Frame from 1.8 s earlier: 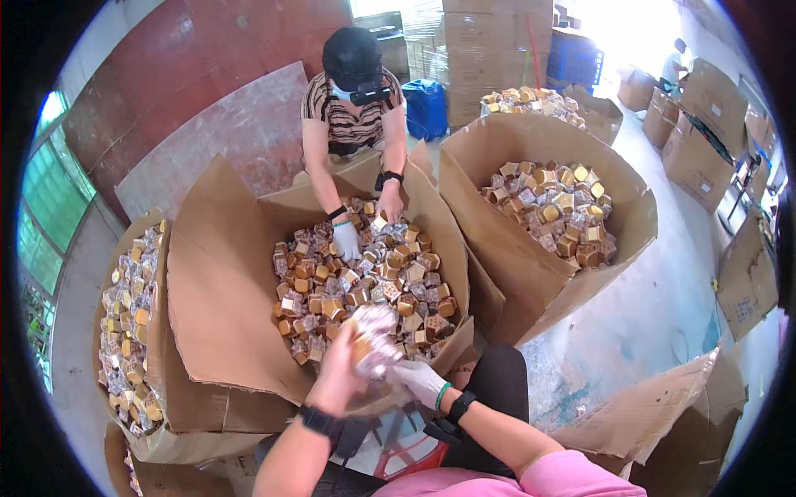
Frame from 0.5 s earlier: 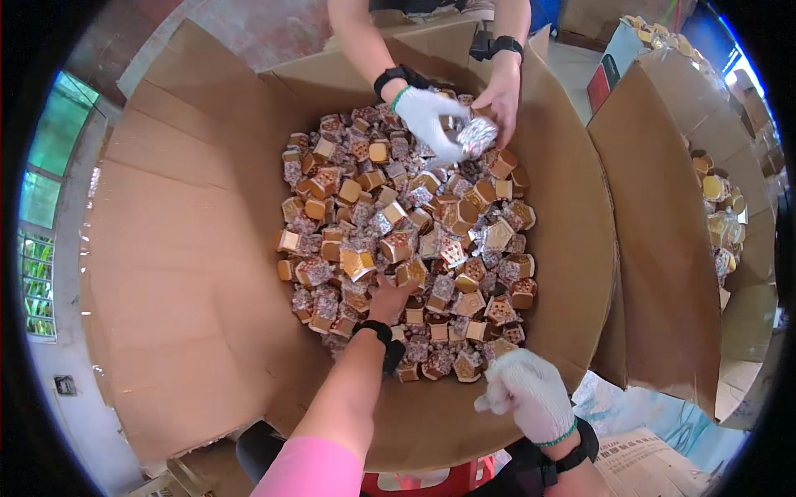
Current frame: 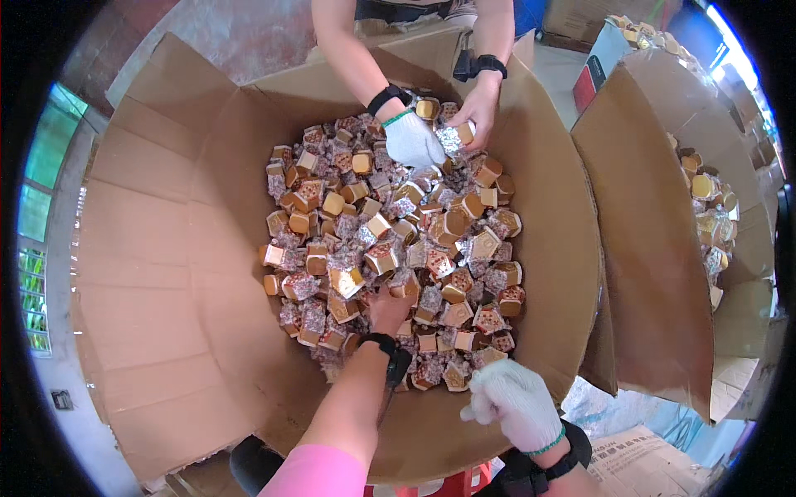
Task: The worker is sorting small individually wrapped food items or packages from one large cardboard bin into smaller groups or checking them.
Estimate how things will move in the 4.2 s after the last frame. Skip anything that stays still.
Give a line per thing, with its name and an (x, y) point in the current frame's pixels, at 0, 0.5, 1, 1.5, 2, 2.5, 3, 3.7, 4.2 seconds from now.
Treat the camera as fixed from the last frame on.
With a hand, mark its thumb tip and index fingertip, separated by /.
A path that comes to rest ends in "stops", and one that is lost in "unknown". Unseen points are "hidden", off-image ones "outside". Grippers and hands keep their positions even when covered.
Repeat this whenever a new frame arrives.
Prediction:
glittery gingerbread house ornament: (402, 286) (403, 345) (379, 465) outside outside outside outside hidden hidden
left hand: (417, 296)/(386, 287) (409, 376)/(386, 327) (382, 481)/(381, 465) outside/(361, 476) outside/(358, 493) outside outside unknown
right hand: (492, 377)/(478, 385) (495, 373)/(488, 381) (399, 475)/(418, 469) outside (414, 493)/(411, 493) outside (442, 491)/outside (445, 459)/(438, 452) (535, 399)/(524, 390)

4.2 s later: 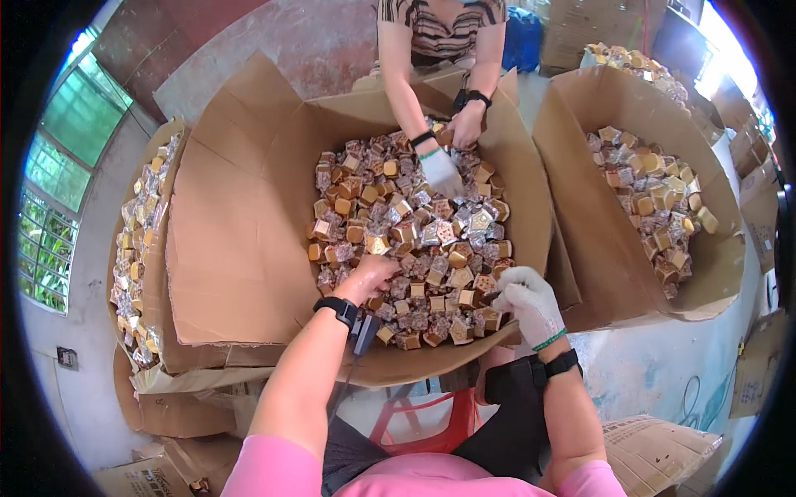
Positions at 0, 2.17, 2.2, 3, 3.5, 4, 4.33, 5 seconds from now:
bunch of glittery gingerbread house ornaments: hidden (401, 333) (397, 337) (361, 379) (389, 342) (332, 293) (341, 306) (344, 295)
left hand: (399, 265)/(393, 273) (418, 356)/(413, 328) (408, 359)/(402, 330) (337, 351)/(356, 355) (360, 331)/(376, 326) (317, 292)/(329, 291) (328, 299)/(346, 299) (331, 290)/(346, 293)
right hand: (507, 290)/(499, 287) (412, 339)/(411, 317) (404, 344)/(402, 322) (377, 371)/(389, 397) (416, 334)/(413, 352) (453, 299)/(452, 300) (446, 301)/(442, 292) (439, 289)/(432, 296)

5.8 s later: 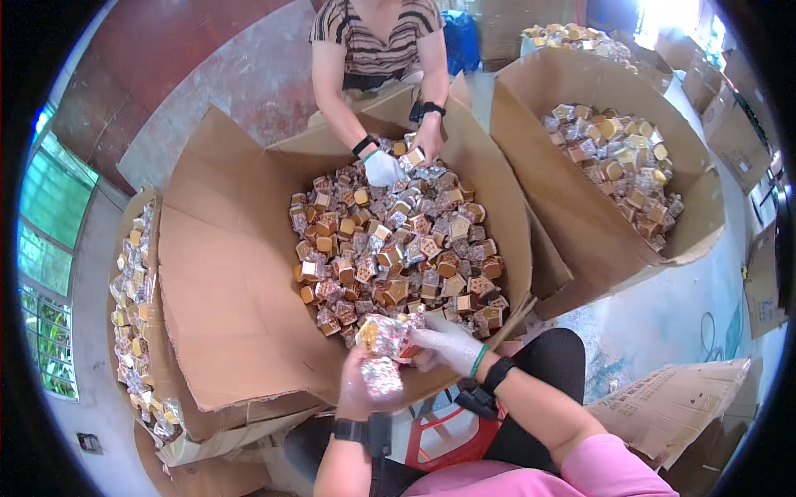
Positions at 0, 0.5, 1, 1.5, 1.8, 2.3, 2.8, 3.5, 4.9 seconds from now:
bunch of glittery gingerbread house ornaments: (387, 350) (363, 388) (368, 420) (364, 406) (373, 408) (372, 433) (360, 386) (659, 145) hidden
left hand: (354, 339)/(384, 340) (325, 382)/(357, 365) (344, 428)/(354, 378) (326, 384)/(366, 371) (351, 384)/(379, 378) (363, 412)/(389, 401) (333, 364)/(361, 353) (598, 124)/(583, 139) (346, 344)/(356, 350)
right hand: (416, 328)/(411, 326) (431, 357)/(425, 361) (414, 361)/(424, 400) (419, 374)/(415, 371) (399, 419)/(413, 387) (408, 455)/(423, 433) (439, 351)/(443, 359) (469, 325)/(472, 336) (438, 312)/(440, 305)

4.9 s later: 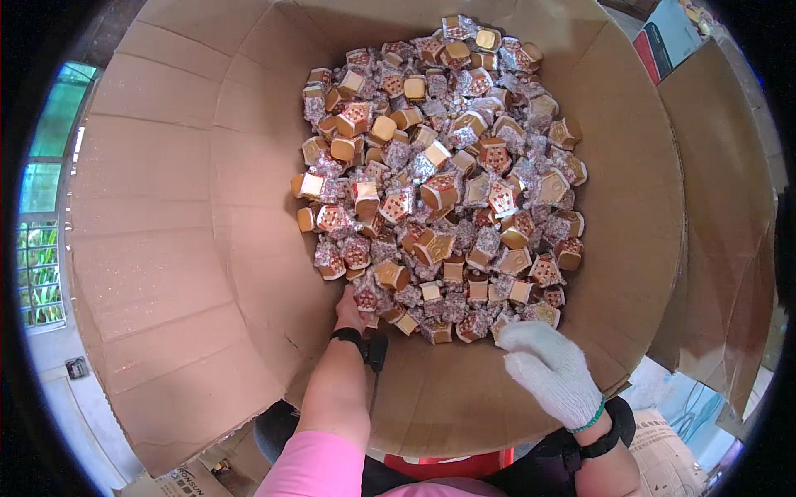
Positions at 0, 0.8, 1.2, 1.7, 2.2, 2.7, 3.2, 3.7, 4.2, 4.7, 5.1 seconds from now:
bunch of glittery gingerbread house ornaments: (368, 297) (400, 283) (399, 276) (386, 292) (381, 392) (345, 473) (365, 414) (400, 488) (393, 487) (409, 476) (418, 474)
left hand: (350, 281)/(361, 289) (385, 270)/(399, 274) (384, 269)/(397, 268) (373, 285)/(380, 278) (361, 391)/(352, 360) (330, 433)/(325, 411) (339, 403)/(365, 408) (376, 461)/(417, 464) (377, 456)/(402, 441) (389, 462)/(434, 473) (401, 458)/(447, 456)
right hand: (510, 363)/(514, 345) (489, 372)/(490, 357) (490, 371)/(490, 355) (508, 350)/(502, 344) (458, 459)/(453, 470) outside outside outside/(454, 478) outside (498, 474)/(491, 488) (512, 422)/(507, 433)

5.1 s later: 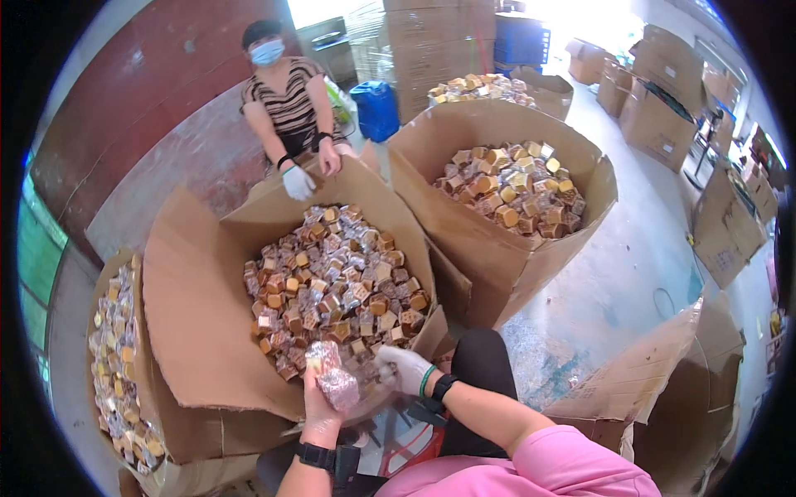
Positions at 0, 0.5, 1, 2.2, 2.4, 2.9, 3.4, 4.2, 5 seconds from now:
bunch of glittery gingerbread house ornaments: (332, 376) (504, 186) hidden hidden hidden hidden hidden hidden hidden
bunch of glittery gingerbread house ornaments: hidden hidden hidden (363, 335) (355, 330) (353, 326) (331, 326) (312, 381) (331, 381)
left hand: (314, 357)/(333, 350) (406, 208)/(420, 223) (307, 353)/(311, 359) (357, 338)/(368, 342) (353, 336)/(369, 337) (346, 329)/(361, 328) (313, 331)/(330, 329) (291, 385)/(313, 374) (311, 381)/(331, 372)
right hand: (379, 352)/(384, 361) (402, 349)/(402, 360) (394, 320)/(388, 321) (371, 352)/(372, 346) (372, 350)/(377, 344) (373, 346)/(377, 344) (369, 334)/(375, 326) (347, 385)/(359, 389) (350, 397)/(354, 408)

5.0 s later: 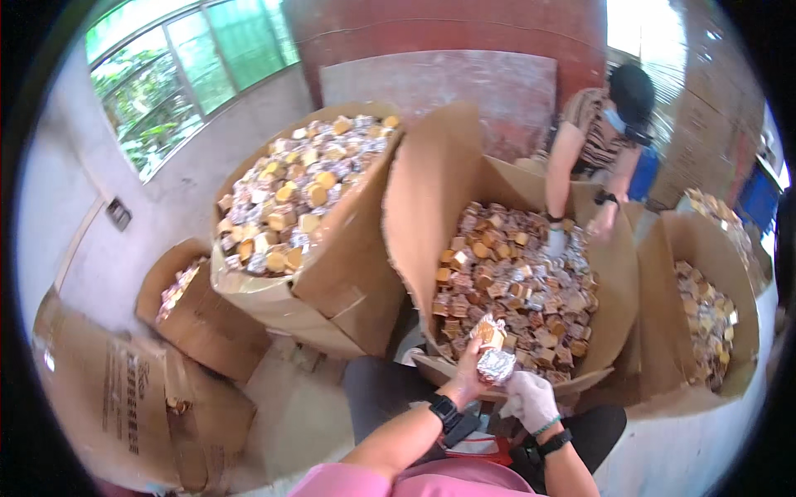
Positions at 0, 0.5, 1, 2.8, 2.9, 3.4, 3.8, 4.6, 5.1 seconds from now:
bunch of glittery gingerbread house ornaments: (493, 350) (512, 389) (503, 373) (494, 376) (493, 378) (475, 361) (474, 356) (469, 351) (555, 331)
left hand: (479, 337)/(497, 344) (521, 366)/(518, 385) (503, 359)/(505, 346) (481, 356)/(504, 366) (479, 356)/(503, 367) (465, 352)/(481, 353) (461, 342)/(478, 347) (457, 336)/(474, 344) (551, 315)/(561, 325)
right hand: (515, 376)/(508, 387) (552, 350)/(548, 355) (538, 351)/(535, 362) (522, 360)/(516, 354) (524, 349)/(512, 354) (532, 356)/(535, 361) (541, 367)/(540, 369) (501, 407)/(499, 410) (505, 402)/(504, 402)

